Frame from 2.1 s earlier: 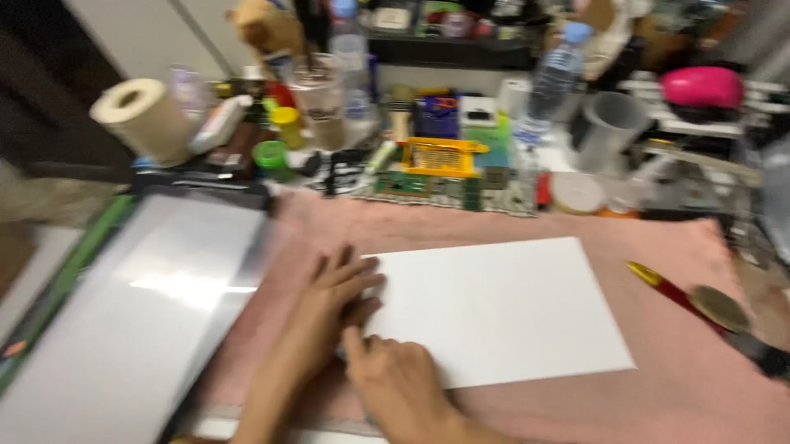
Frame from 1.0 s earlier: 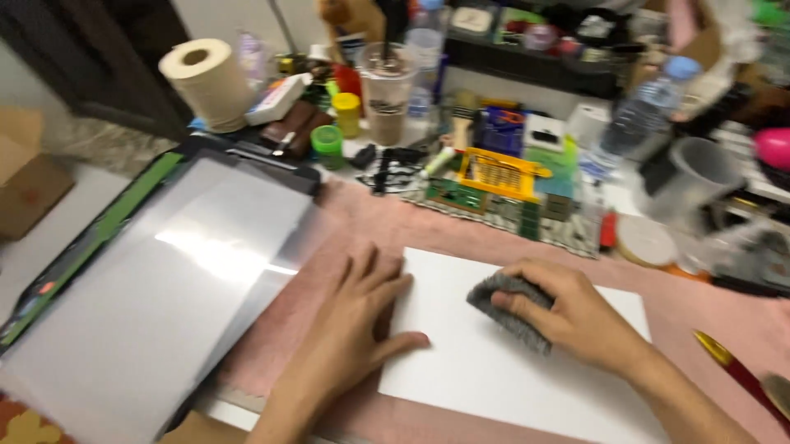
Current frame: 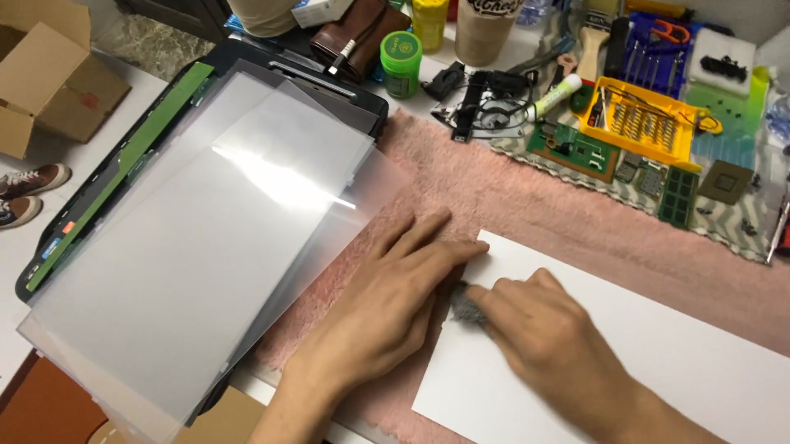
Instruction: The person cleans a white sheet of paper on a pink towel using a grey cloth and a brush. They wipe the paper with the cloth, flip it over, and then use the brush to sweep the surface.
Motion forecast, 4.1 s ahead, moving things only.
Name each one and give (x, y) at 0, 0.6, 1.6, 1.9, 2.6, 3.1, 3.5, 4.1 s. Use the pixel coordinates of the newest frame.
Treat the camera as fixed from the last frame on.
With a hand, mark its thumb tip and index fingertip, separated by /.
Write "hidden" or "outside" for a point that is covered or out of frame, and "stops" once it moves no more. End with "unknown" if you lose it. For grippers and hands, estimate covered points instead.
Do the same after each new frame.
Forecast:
grey cloth: (468, 307) (480, 345) (498, 432) (568, 258) (593, 293) (634, 286) (616, 415) outside
left hand: (435, 282)/(483, 254) (471, 294)/(489, 265) (480, 311)/(493, 272) (484, 314)/(504, 283) (518, 324)/(511, 276) (504, 321)/(498, 274) (531, 340)/(574, 305) (605, 401)/(610, 343)
right hand: (474, 315)/(464, 292) (491, 347)/(477, 334) (511, 427)/(497, 425) (555, 262)/(555, 241) (589, 296)/(574, 282) (637, 281)/(628, 265) (634, 409)/(606, 388) (667, 443)/(648, 426)

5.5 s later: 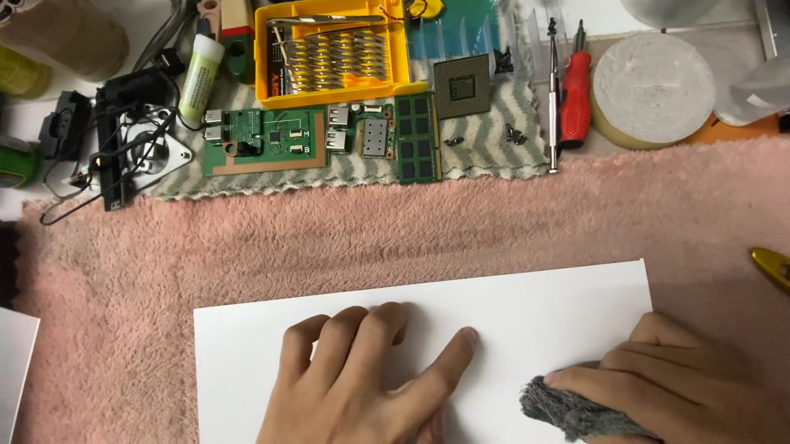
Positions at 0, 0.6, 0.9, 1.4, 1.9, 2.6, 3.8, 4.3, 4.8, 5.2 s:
grey cloth: (570, 409) (570, 406) (574, 397) outside outside (534, 257) (571, 289) (453, 333) (278, 404) (588, 330)
left hand: (425, 383)/(466, 331) (422, 414)/(468, 333) (415, 415)/(455, 348) (413, 370)/(408, 356) (414, 378)/(407, 359) (436, 388)/(416, 322) outside/(66, 347) outside/(110, 356) outside/(69, 386) outside/(105, 365)
right hand: (582, 427)/(547, 375) (567, 424)/(550, 374) (568, 406)/(552, 373) outside outside (560, 245)/(538, 245) (560, 271)/(574, 210) (431, 336)/(455, 325) (229, 403)/(273, 378) (593, 310)/(605, 359)

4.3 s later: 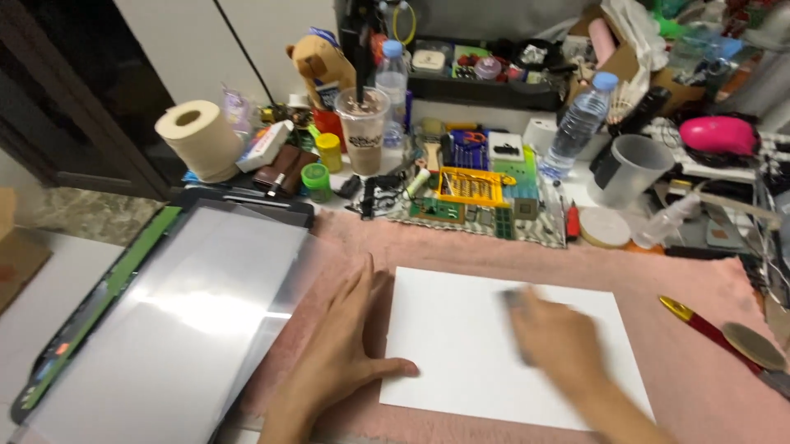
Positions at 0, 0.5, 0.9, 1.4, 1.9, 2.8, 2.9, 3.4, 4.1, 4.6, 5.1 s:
white sheet of paper: (510, 348) (510, 348) (510, 348) (510, 348) (493, 346) (565, 355) (563, 354) (534, 348) (507, 346) (498, 350) (506, 342)
grey cloth: (517, 321) (425, 329) (590, 335) (392, 366) (664, 385) hidden hidden hidden hidden (698, 356) (698, 356)
round white sponge pad: (604, 227) (604, 227) (604, 227) (604, 227) (604, 227) (604, 227) (604, 227) (604, 227) (604, 227) (598, 221) (485, 289)
left hand: (415, 374)/(376, 267) (432, 375)/(385, 258) (440, 385)/(392, 259) (380, 320)/(402, 283) (410, 321)/(386, 276) (408, 320)/(422, 295) (403, 321)/(418, 295) (389, 317)/(403, 290) (386, 316)/(402, 291) (387, 327)/(389, 288) (393, 324)/(380, 259)
right hand: (512, 305)/(519, 315) (420, 303)/(431, 309) (590, 309)/(601, 351) (400, 352)/(407, 342) (667, 362)/(666, 352) (739, 347)/(729, 329) (738, 348)/(725, 326) (714, 347)/(703, 317) (680, 326)/(670, 295) (581, 234)/(597, 219) (473, 316)/(466, 266)

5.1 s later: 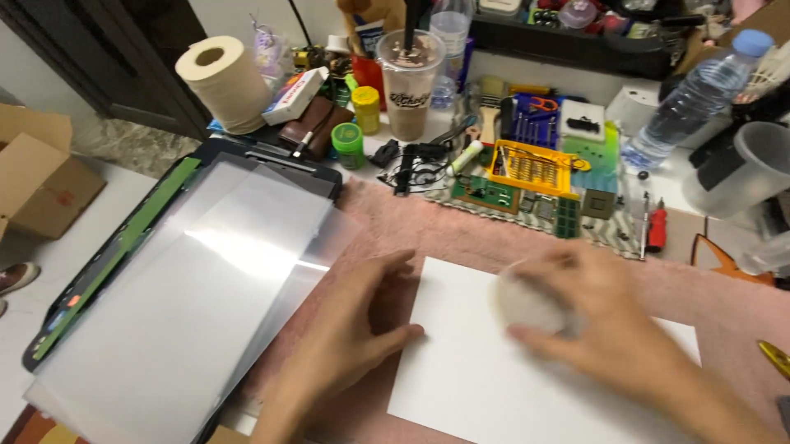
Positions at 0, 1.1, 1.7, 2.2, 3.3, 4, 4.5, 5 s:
round white sponge pad: (533, 305) (447, 308) (436, 359) (451, 372) (514, 320) (502, 413) (520, 429) (552, 423)
left hand: (418, 334)/(412, 255) (429, 349)/(411, 242) (413, 306)/(415, 249) (419, 309)/(436, 288) (431, 318)/(460, 292) (438, 319)/(458, 295) stops
right hand: (514, 335)/(514, 273) (454, 335)/(423, 310) (433, 384)/(416, 354) (433, 387)/(414, 362) (505, 348)/(486, 313) outside/(485, 436) outside outside/(535, 415)

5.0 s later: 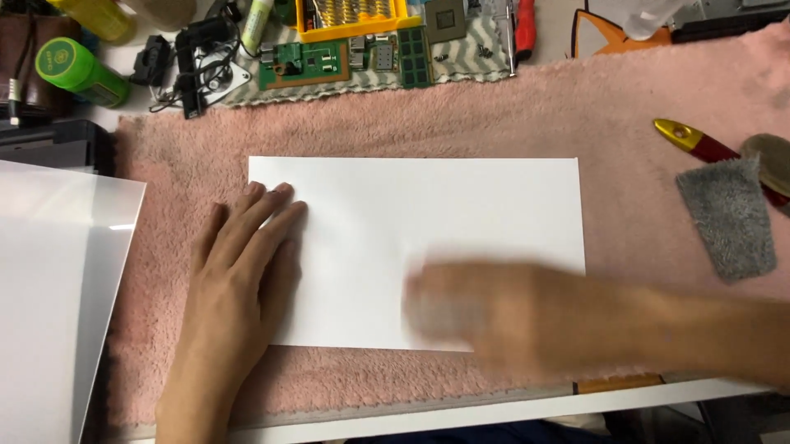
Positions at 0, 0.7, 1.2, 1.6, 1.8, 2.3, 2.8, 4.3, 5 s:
round white sponge pad: (438, 306) (541, 196) (546, 216) (235, 220) (263, 221) (482, 177) (401, 209) (581, 245) (587, 288)
left hand: (286, 246)/(300, 208) (286, 253)/(300, 212) (298, 272)/(299, 219) (274, 299)/(262, 275) (276, 304)/(262, 287) (279, 304)/(242, 249) (273, 309)/(210, 209) (316, 371)/(238, 214) (253, 272)/(276, 239)
right hand: (460, 340)/(414, 309) (539, 223)/(501, 198) (566, 252)/(536, 201) (268, 251)/(229, 219) (302, 248)/(249, 222) (477, 198)/(452, 156) (436, 228)/(377, 211) (585, 262)/(542, 232) (583, 299)/(549, 268)

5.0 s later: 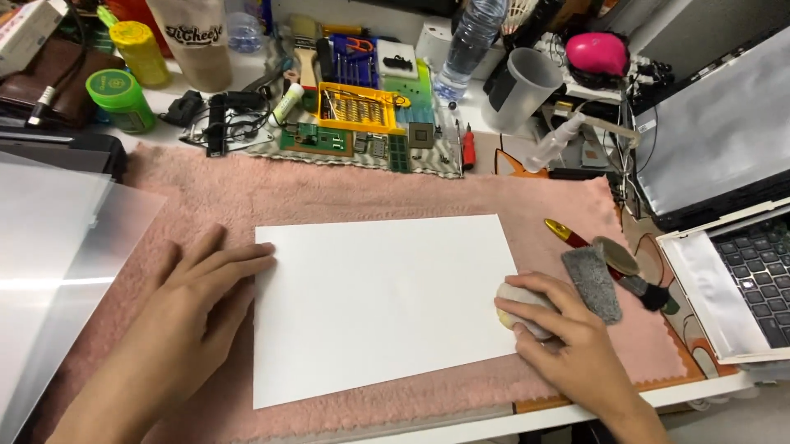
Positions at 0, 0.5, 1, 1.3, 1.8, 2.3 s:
white sheet of paper: (388, 302) (388, 302) (388, 302) (388, 302) (405, 277) (408, 286)
round white sponge pad: (525, 307) (424, 325) (291, 252) (533, 205) (543, 188) (553, 190)
left hand: (249, 291)/(273, 265) (251, 299)/(262, 276) (256, 310)/(235, 264) (265, 313)/(224, 295) (283, 285)/(251, 226) (277, 301)/(266, 303)
right hand: (518, 327)/(495, 302) (408, 366)/(394, 342) (284, 294)/(256, 263) (524, 229)/(506, 216) (537, 214)/(520, 197) (263, 345)/(265, 251)

